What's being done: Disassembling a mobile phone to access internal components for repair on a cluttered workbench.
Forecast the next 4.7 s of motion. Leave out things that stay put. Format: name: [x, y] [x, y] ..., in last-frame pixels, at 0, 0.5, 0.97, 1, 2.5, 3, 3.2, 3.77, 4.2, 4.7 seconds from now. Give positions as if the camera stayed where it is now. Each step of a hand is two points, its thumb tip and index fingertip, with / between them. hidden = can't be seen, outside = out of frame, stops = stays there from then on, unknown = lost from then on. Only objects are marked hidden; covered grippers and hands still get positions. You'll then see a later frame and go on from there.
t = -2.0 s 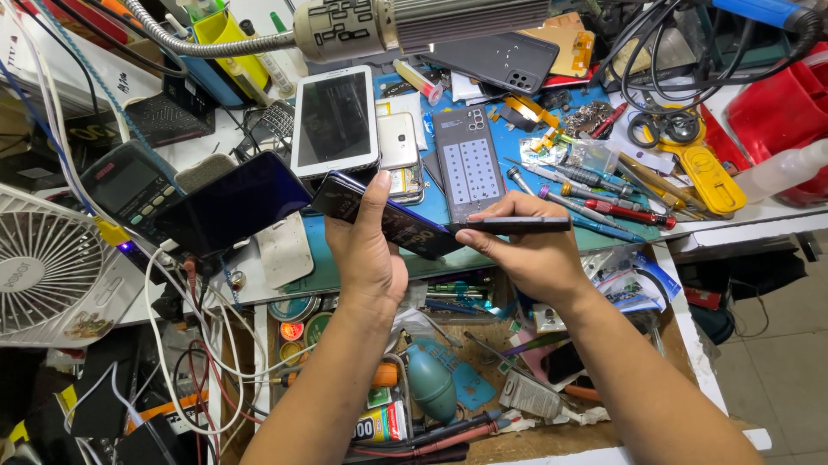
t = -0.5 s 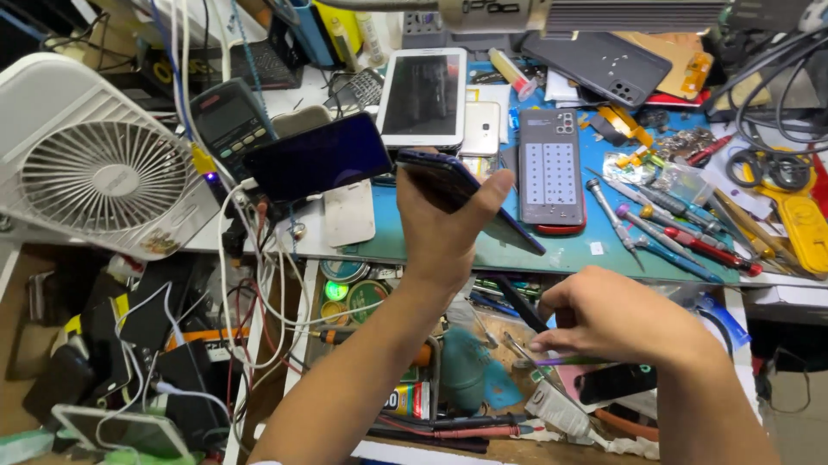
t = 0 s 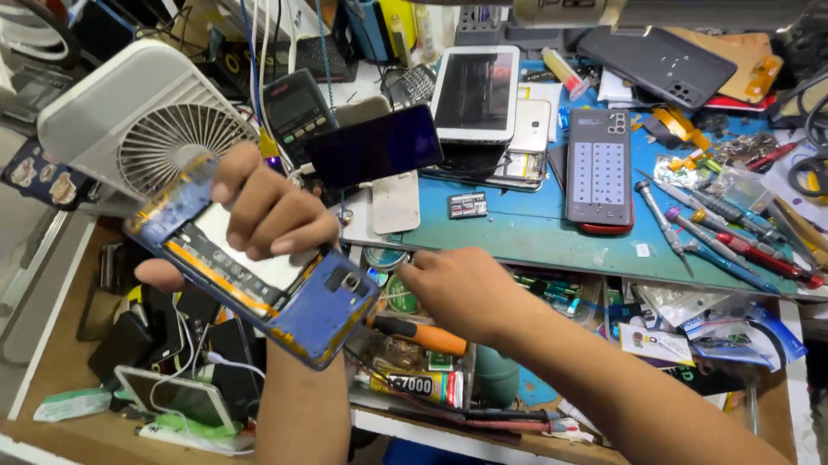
blue smartphone with back cover removed: [252, 265] [274, 282] [259, 237] [261, 236] [332, 214] [324, 214] stops
SIM ejector pin on blue cord: hidden hidden [374, 220] [377, 222] [430, 218] [420, 220] [415, 222] [412, 223] stops
left hand: [135, 281]/[214, 205] [163, 257]/[225, 200] [169, 239]/[228, 193] [173, 237]/[231, 192] [299, 191]/[288, 195] [342, 186]/[289, 205] [362, 186]/[299, 204] [374, 190]/[306, 207] [382, 193]/[311, 210] [374, 191]/[306, 212]
right hand: [434, 290]/[423, 285] [364, 265]/[360, 261] [393, 217]/[382, 208] [396, 214]/[386, 206] [442, 220]/[427, 211] [430, 235]/[424, 215] [424, 240]/[416, 220] [423, 240]/[415, 221] [421, 239]/[413, 224] [425, 228]/[415, 227]

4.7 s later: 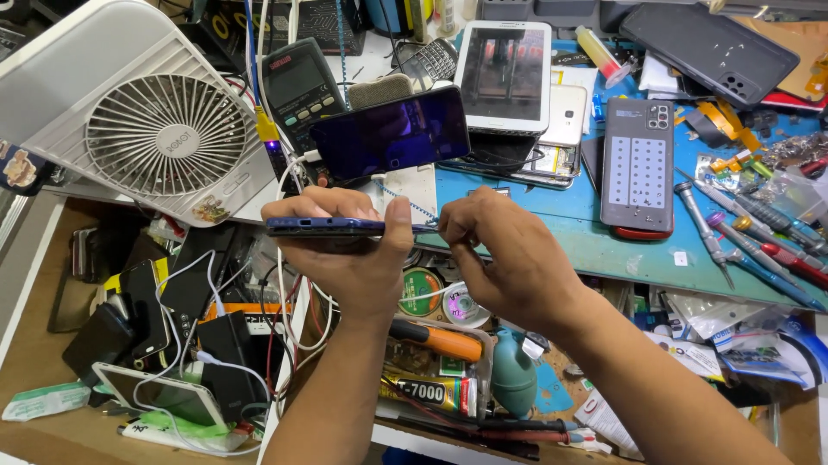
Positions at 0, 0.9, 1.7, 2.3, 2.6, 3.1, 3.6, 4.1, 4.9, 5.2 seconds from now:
blue smartphone with back cover removed: [347, 227] [338, 238] [339, 241] [397, 275] [413, 238] [372, 163] [342, 155] [378, 164] [381, 167] [389, 172]
SIM ejector pin on blue cord: [437, 227] [436, 225] [435, 238] [444, 225] [448, 218] [454, 210] [437, 196] [448, 185] [458, 204] [460, 205]
left hand: [407, 195]/[324, 217] [395, 203]/[311, 222] [399, 211]/[314, 222] [385, 304]/[357, 294] [457, 257]/[381, 227] [442, 206]/[363, 141] [413, 176]/[307, 117] [437, 188]/[364, 139] [438, 193]/[353, 134] [439, 191]/[387, 139]
right hand: [456, 233]/[448, 234] [444, 234]/[433, 207] [443, 244]/[439, 232] [457, 228]/[465, 230] [465, 236]/[466, 215] [436, 215]/[446, 201] [444, 198]/[442, 181] [456, 203]/[460, 199] [455, 204]/[466, 193] [454, 208]/[474, 214]

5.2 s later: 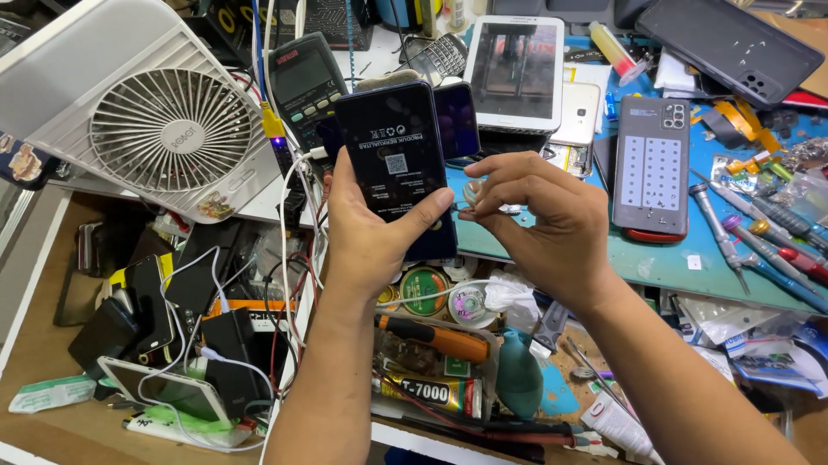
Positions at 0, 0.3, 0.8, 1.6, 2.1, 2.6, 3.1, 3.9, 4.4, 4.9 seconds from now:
blue smartphone with back cover removed: [396, 169] [393, 167] [394, 169] [394, 172] [402, 177] [412, 181] [411, 180] [405, 178] [375, 168] [355, 168]
SIM ejector pin on blue cord: [468, 204] [466, 211] [467, 213] [470, 216] [470, 214] [473, 220] [471, 215] [466, 205] [458, 204] hidden
left hand: [447, 189]/[394, 136] [453, 202]/[393, 131] [455, 206]/[395, 137] [456, 207]/[395, 132] [461, 212]/[409, 147] [466, 223]/[426, 158] [463, 223]/[421, 149] [456, 219]/[417, 153] [426, 192]/[390, 160] [417, 184]/[358, 146]
right hand: [462, 207]/[483, 214] [467, 205]/[486, 223] [467, 216]/[497, 231] [472, 215]/[507, 232] [468, 218]/[495, 230] [467, 219]/[484, 202] [464, 236]/[505, 197] [465, 229]/[461, 217] [472, 212]/[465, 208] [478, 260]/[468, 239]

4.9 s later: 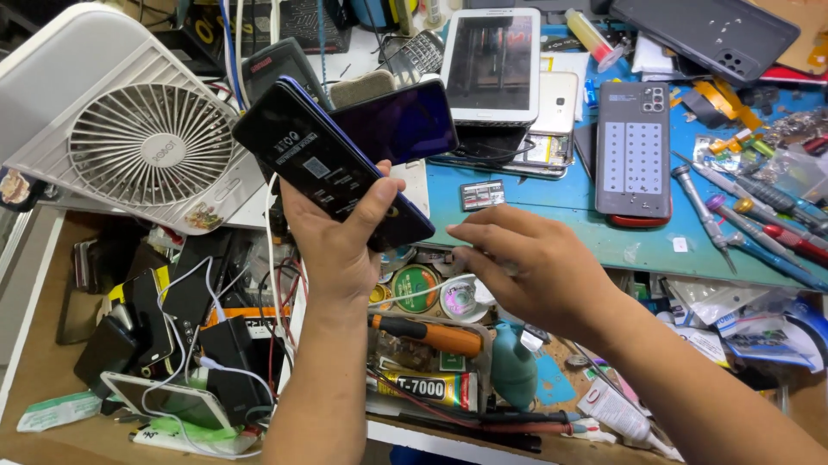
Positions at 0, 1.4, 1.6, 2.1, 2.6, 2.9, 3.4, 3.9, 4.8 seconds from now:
blue smartphone with back cover removed: [331, 171] [518, 216] [514, 214] [519, 215] [565, 237] [627, 252] [568, 211] [560, 206] [654, 236]
blue SIM card tray: hidden [571, 250] [575, 247] [648, 142] stops
left hand: [393, 183]/[334, 148] [548, 226]/[512, 195] [546, 222]/[510, 194] [548, 222]/[514, 188] [580, 266]/[555, 229] [577, 255]/[537, 176] [503, 213]/[560, 182] [540, 236]/[524, 169] [577, 271]/[567, 191]
right hand: [460, 254]/[449, 234] [591, 247]/[575, 254] [594, 245]/[578, 252] [670, 135]/[666, 134] [630, 235]/[643, 159] [682, 301]/[671, 282] [618, 288]/[605, 266] [571, 311]/[574, 267] [728, 278]/[740, 255]

